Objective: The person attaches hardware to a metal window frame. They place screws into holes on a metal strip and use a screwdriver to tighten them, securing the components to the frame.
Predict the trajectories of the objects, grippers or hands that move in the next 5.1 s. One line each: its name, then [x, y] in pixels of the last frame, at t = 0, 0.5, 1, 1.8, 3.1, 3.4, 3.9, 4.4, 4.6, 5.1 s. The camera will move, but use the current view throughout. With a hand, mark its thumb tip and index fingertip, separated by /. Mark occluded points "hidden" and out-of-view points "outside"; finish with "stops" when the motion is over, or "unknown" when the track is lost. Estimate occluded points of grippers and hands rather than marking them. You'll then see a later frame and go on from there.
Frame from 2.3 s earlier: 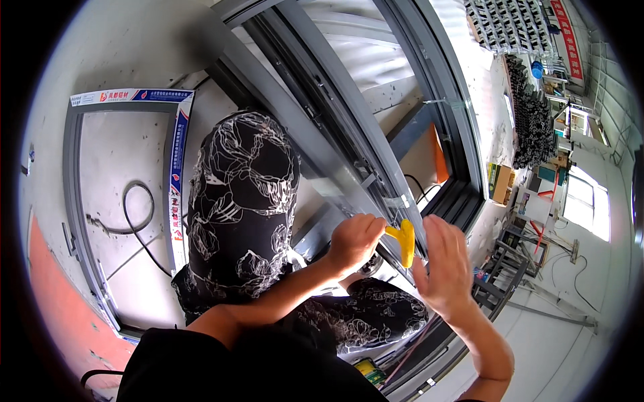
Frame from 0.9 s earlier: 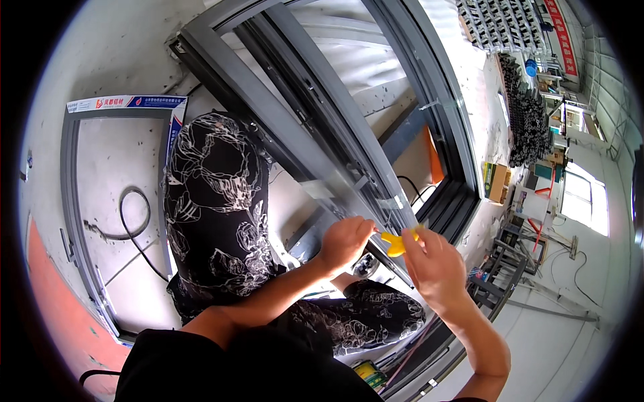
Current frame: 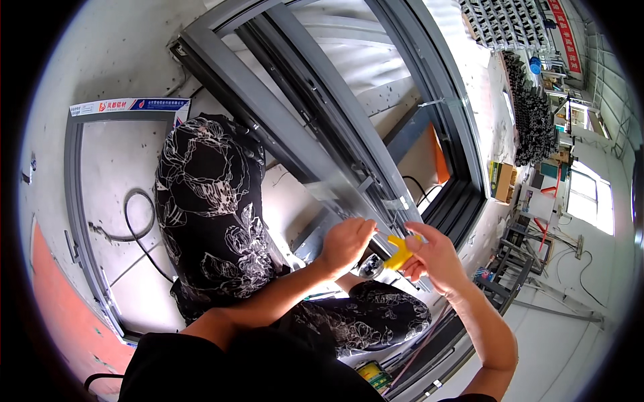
yellow T-handle screwdriver: [399, 248] [402, 242] [385, 241] [384, 235] [370, 220] [373, 213] [381, 238] [366, 250] [400, 224] [353, 255]
grey window frame with handle: [347, 136] [363, 136] [387, 138] [427, 171] [415, 166] [413, 155] [404, 143] [403, 148] [406, 150] [417, 171]
left hand: [371, 234]/[371, 229] [377, 240]/[380, 231] [367, 238]/[374, 226] [373, 228]/[368, 218] [371, 223]/[366, 213] [368, 226]/[367, 215] [359, 232]/[355, 226] [353, 211]/[352, 194] [366, 170]/[358, 158] [346, 158]/[354, 158]
right hand: [406, 247]/[404, 229] [410, 240]/[416, 223] [402, 250]/[405, 226] [398, 249]/[397, 233] [396, 248]/[402, 226] [400, 243]/[410, 223] [394, 232]/[400, 214] [364, 246]/[376, 244] [384, 225]/[393, 224] [345, 265]/[339, 254]

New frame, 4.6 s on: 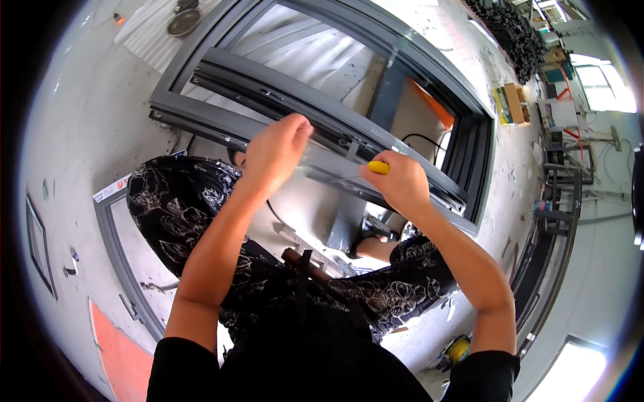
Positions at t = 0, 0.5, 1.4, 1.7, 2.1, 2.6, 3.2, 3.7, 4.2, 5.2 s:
yellow T-handle screwdriver: [379, 167] [351, 217] [403, 184] [402, 190] [398, 202] [394, 203] [442, 192] [490, 257] [528, 288] hidden
grey window frame with handle: [337, 95] [361, 109] [365, 97] [372, 105] [369, 112] [367, 113] [386, 105] [359, 114] [172, 133] [114, 401]
left hand: [313, 130]/[306, 126] [285, 128]/[297, 126] [322, 158]/[334, 170] [329, 159]/[329, 181] [345, 192]/[349, 206] [333, 204]/[345, 215] [269, 107]/[291, 111] [224, 84]/[238, 62] unknown
right hand: [361, 173]/[375, 171] [345, 229]/[339, 222] [389, 209]/[399, 190] [389, 215]/[397, 198] [387, 227]/[395, 211] [384, 230]/[392, 213] [422, 229]/[438, 211] [459, 284]/[475, 250] [480, 318]/[494, 275] unknown

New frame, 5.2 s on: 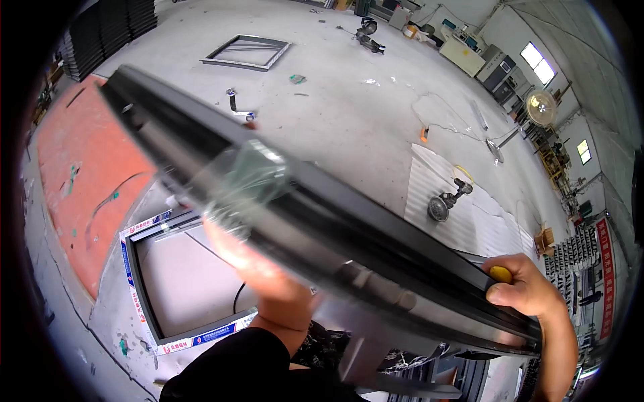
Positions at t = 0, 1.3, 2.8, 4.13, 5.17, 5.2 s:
yellow T-handle screwdriver: [499, 272] [292, 205] [454, 356] [405, 385] [389, 400] outside
grey window frame with handle: [322, 246] [268, 263] [266, 215] [276, 229] [277, 234] [279, 242]
left hand: [198, 191]/[232, 146] [118, 243]/[127, 221] [245, 160]/[241, 167] [297, 310]/[283, 294] [291, 285]/[278, 277] [288, 280]/[276, 273]
right hand: [480, 294]/[481, 287] [272, 222]/[299, 217] [451, 349]/[450, 351] [401, 384]/[405, 384] outside/[390, 401] [386, 400]/[390, 399]

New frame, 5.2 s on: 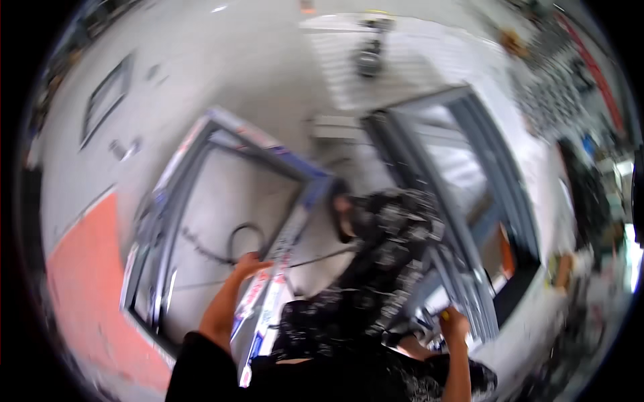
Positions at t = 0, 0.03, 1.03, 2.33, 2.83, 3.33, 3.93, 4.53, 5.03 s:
yellow T-handle screwdriver: [445, 316] [448, 319] [486, 291] [474, 313] [474, 316] [495, 337] [469, 382] [465, 379] [460, 374]
grey window frame with handle: [221, 231] [228, 236] [257, 214] stops
grey metal window frame: [468, 206] [468, 206] [473, 215] [459, 226] [456, 227] [464, 233] [459, 227] stops
left hand: [276, 258]/[263, 258] [270, 256]/[259, 256] [436, 228]/[446, 211] [430, 245]/[441, 233] [441, 282]/[458, 265] [457, 299]/[460, 300] [479, 315]/[474, 318] [482, 323]/[477, 325] [485, 315]/[479, 318]
right hand: [443, 321]/[447, 317] [442, 319]/[445, 315] [470, 298]/[482, 294] [456, 324]/[468, 319] [457, 324]/[470, 317] [484, 342]/[489, 339] [466, 394]/[470, 390] [456, 391]/[469, 390] [451, 382]/[463, 381]

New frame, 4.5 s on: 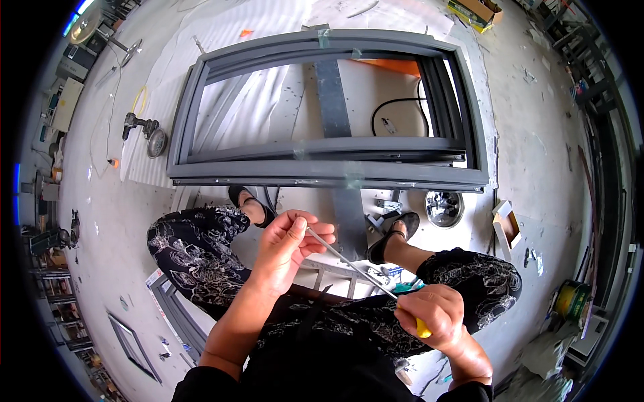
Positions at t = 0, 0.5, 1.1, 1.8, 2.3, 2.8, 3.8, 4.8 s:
yellow T-handle screwdriver: [382, 287] [376, 282] [360, 283] [376, 270] [523, 269] [547, 256] [551, 265] [442, 335]
small silver screw: [303, 223] [294, 217] [286, 209] [291, 203] hidden hidden hidden [337, 268]
left hand: [300, 218]/[311, 219] [288, 210]/[302, 211] [278, 203]/[287, 204] [283, 197]/[294, 199] [325, 206]/[326, 211] [417, 228]/[420, 229] [445, 232]/[449, 226] [336, 269]/[346, 263]
right hand: [396, 306]/[405, 298] [380, 298]/[390, 288] [369, 303]/[379, 297] [386, 282]/[388, 274] [528, 262]/[528, 254] [537, 266]/[541, 263] [549, 275]/[548, 274] [457, 350]/[467, 343]

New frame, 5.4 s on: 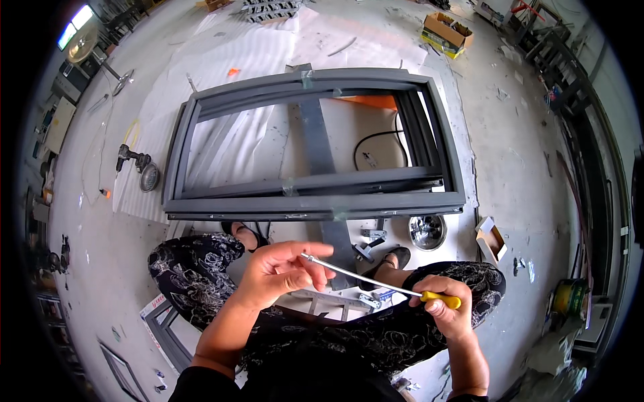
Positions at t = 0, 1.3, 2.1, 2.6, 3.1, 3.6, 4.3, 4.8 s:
yellow T-handle screwdriver: [402, 290] [467, 250] [360, 193] [313, 163] [317, 167] [305, 175] [310, 178] [314, 193]
grey metal window frame: [312, 143] [312, 143] [312, 143] [312, 143] [312, 143] [304, 161] [307, 165] [313, 181]
grey window handle: [366, 250] [365, 269] [354, 309] [354, 312] [302, 261] [305, 243] [304, 238] [302, 249]
small silver screw: [305, 256] hidden [295, 101] [312, 64] [289, 126] [273, 140] [280, 133] [291, 143]
left hand: [308, 279]/[325, 250] [370, 257]/[369, 259] [347, 316]/[343, 301] [349, 328]/[356, 319] [298, 260]/[303, 259] [291, 234]/[300, 235] [287, 222]/[305, 222] [288, 229]/[304, 233]
right hand: [425, 310]/[418, 291] [482, 252]/[457, 255] [384, 211]/[362, 204] [312, 188]/[308, 177] [320, 180]/[319, 177] [307, 184]/[307, 186] [310, 187]/[310, 188] [313, 203]/[313, 204]

